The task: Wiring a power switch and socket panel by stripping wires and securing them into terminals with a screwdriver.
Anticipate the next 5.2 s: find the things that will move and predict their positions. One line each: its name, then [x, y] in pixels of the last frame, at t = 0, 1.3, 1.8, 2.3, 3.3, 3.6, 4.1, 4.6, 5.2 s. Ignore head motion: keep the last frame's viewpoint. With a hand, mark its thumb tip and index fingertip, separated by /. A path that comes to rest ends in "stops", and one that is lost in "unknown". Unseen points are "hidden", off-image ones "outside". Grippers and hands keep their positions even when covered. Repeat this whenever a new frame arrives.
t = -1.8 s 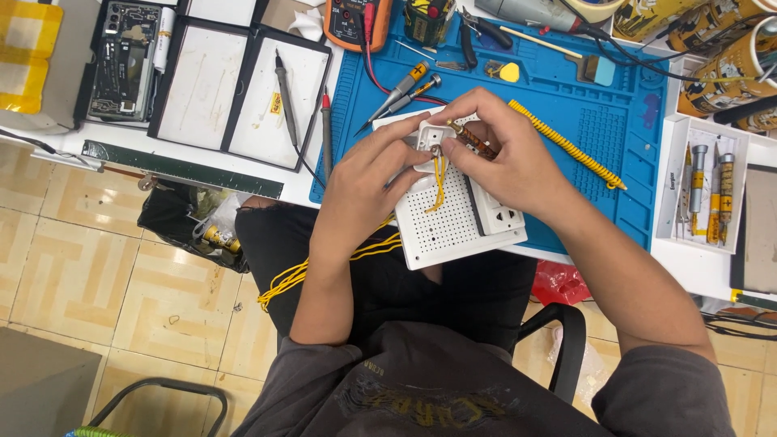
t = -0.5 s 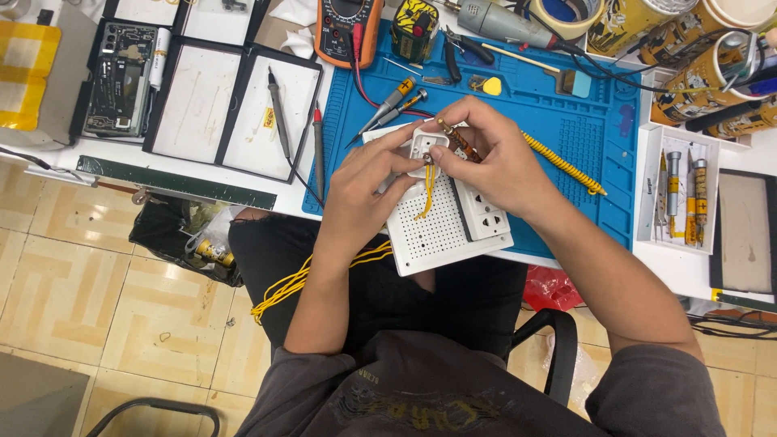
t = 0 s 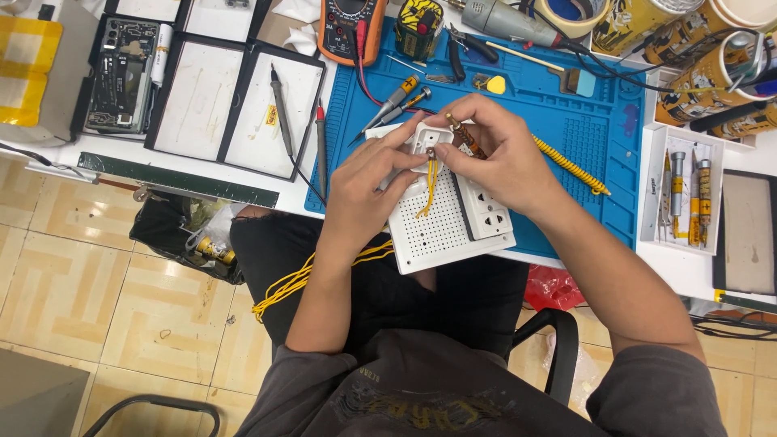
left hand: [421, 169]/[428, 165] [426, 171]/[414, 176] [420, 171]/[428, 153] [421, 170]/[426, 156] [402, 171]/[416, 147] [423, 167]/[423, 159] [431, 172]/[422, 162] [429, 169]/[428, 166] [433, 164]/[438, 160]

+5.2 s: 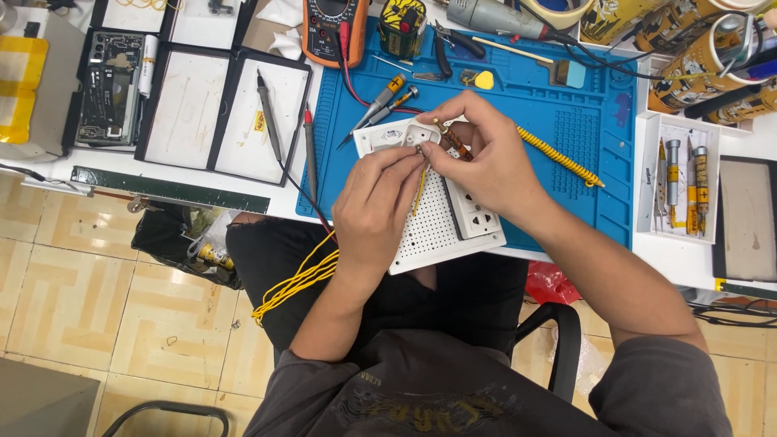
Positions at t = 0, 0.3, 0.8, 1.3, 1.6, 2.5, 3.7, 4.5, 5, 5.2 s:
orange patterned screwdriver: [456, 143] [459, 140] [455, 145] [450, 153] [447, 158] [436, 191] [423, 208] [420, 211] [444, 189] [451, 185]
small white switch housing: [421, 138] [422, 140] [412, 156] [401, 152] [400, 153] [386, 148] [387, 149] [386, 150] [392, 145] [396, 148]
short yellow wire: [420, 189] [419, 190] [413, 193] [408, 194] stops
left hand: [419, 162]/[422, 158] [419, 162]/[422, 155] [388, 154]/[396, 126] [403, 164]/[390, 128] [403, 165]/[390, 130] [386, 158]/[377, 133] [392, 163]/[374, 133] [392, 163]/[374, 133] [392, 158]/[378, 131] [403, 171]/[382, 121]
right hand: [423, 145]/[428, 118] [427, 147]/[429, 121] [418, 162]/[414, 135] [417, 164]/[407, 134] [415, 172]/[406, 136] [410, 176]/[399, 157] [407, 179]/[400, 173] [402, 184]/[395, 173] [412, 173]/[407, 157] [414, 170]/[414, 156]

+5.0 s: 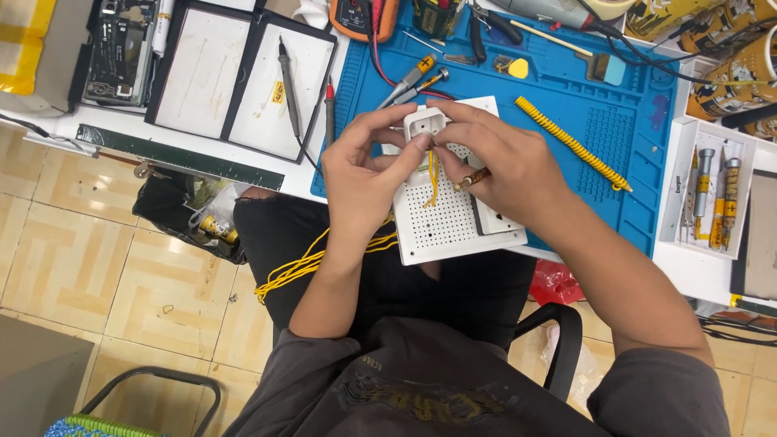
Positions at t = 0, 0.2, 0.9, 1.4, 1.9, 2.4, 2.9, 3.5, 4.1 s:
orange patterned screwdriver: [475, 177] [483, 173] [487, 172] [479, 173] [464, 182] [461, 176] [467, 173] [471, 166] [479, 160]
short yellow wire: [432, 177] [435, 180] [438, 163] [430, 162] stops
left hand: [424, 140]/[413, 110] [436, 154]/[421, 98] [445, 168]/[428, 101] [432, 169]/[416, 95] [432, 169]/[415, 99] [431, 172]/[418, 103] [430, 175]/[422, 104] [428, 174]/[424, 104] [429, 172]/[418, 98]
right hand: [440, 158]/[439, 140] [444, 154]/[448, 140] [448, 146]/[450, 140] [446, 153]/[437, 144] [448, 153]/[446, 148] [445, 158]/[449, 146] [447, 155]/[454, 146] [452, 151]/[453, 145] [453, 156]/[442, 144]

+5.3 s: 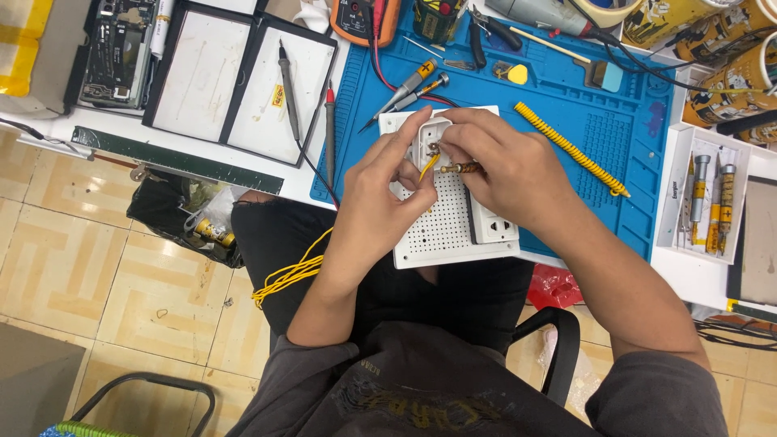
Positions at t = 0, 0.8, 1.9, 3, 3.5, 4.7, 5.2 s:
orange patterned screwdriver: [463, 168] [479, 168] [502, 125] [530, 129] [515, 139] [489, 180] [493, 177]
left hand: [427, 180]/[426, 109] [429, 184]/[430, 111] [432, 169]/[436, 111] [434, 160]/[416, 101] [434, 160]/[417, 100] [429, 169]/[422, 110] [432, 170]/[425, 111]
right hand: [451, 149]/[443, 145] [452, 143]/[447, 127] [450, 140]/[460, 113] [486, 140]/[494, 124] [473, 148]/[481, 130] [474, 181]/[496, 199] [478, 185]/[492, 201]

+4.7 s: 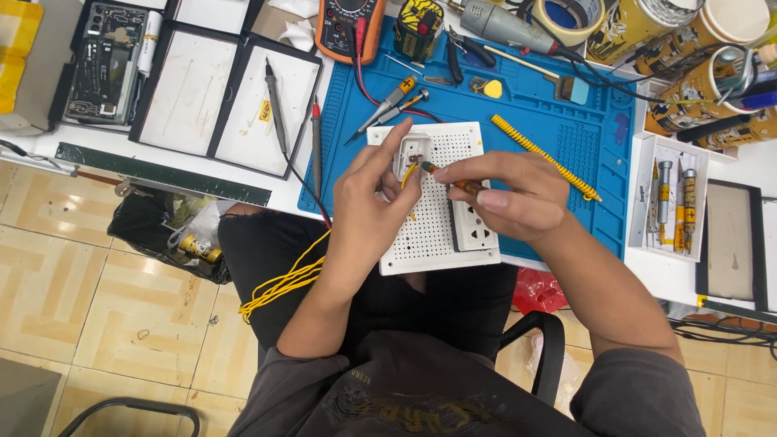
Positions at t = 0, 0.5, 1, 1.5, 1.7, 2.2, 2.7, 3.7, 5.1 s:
orange patterned screwdriver: [467, 186] [471, 183] [463, 195] [459, 199] [469, 193] [464, 196] [473, 199] [495, 193] [477, 195]
left hand: [412, 177]/[404, 122] [415, 178]/[407, 123] [414, 178]/[408, 123] [414, 178]/[407, 121] [416, 179]/[412, 125] [418, 182]/[415, 126] [419, 184]/[417, 130] [421, 187]/[420, 133] [419, 182]/[412, 128]
right hand: [453, 187]/[474, 203] [458, 191]/[471, 205] [448, 204]/[462, 224] [442, 193]/[462, 214] [442, 192]/[471, 212] [435, 190]/[467, 218] [429, 190]/[435, 181] [424, 183]/[449, 174] [416, 178]/[435, 174]

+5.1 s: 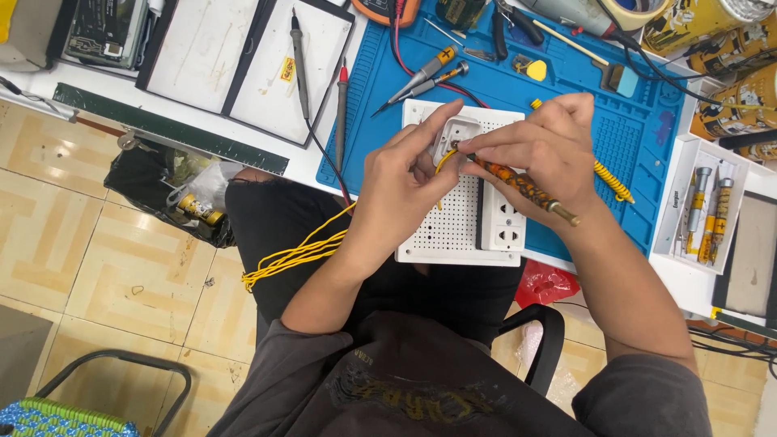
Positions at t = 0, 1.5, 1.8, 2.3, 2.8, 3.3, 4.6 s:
orange patterned screwdriver: [521, 183] [523, 181] [508, 199] [508, 198] [495, 209] [521, 199] [516, 191]
right hand: [453, 158]/[477, 156] [466, 164]/[463, 163] [458, 169]/[460, 168] [452, 167]/[466, 160] [446, 171]/[464, 163] [453, 163]/[469, 158] [457, 157]/[474, 153]

